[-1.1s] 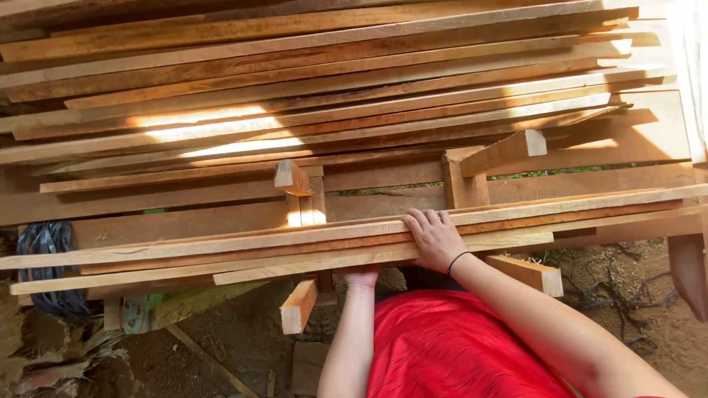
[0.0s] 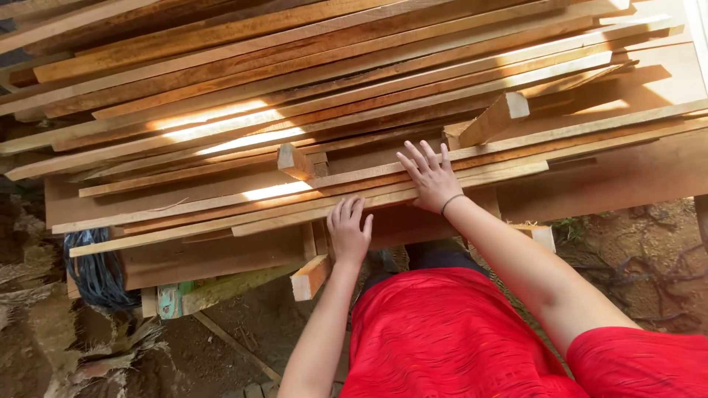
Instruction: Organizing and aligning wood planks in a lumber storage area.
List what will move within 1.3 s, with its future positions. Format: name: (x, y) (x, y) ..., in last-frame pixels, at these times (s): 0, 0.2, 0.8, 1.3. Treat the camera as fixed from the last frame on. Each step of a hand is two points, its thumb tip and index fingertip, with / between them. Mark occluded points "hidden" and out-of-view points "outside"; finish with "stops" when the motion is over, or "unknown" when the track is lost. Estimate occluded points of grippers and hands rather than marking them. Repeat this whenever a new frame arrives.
short pale wooden plank: (389, 198) (390, 198) (396, 202) (399, 222)
left hand: (371, 215)/(365, 198) (365, 212)/(364, 199) (365, 218)/(363, 208) (377, 245)/(365, 226)
right hand: (414, 205)/(401, 156) (413, 202)/(412, 185) (420, 205)/(420, 193) (416, 228)/(417, 211)

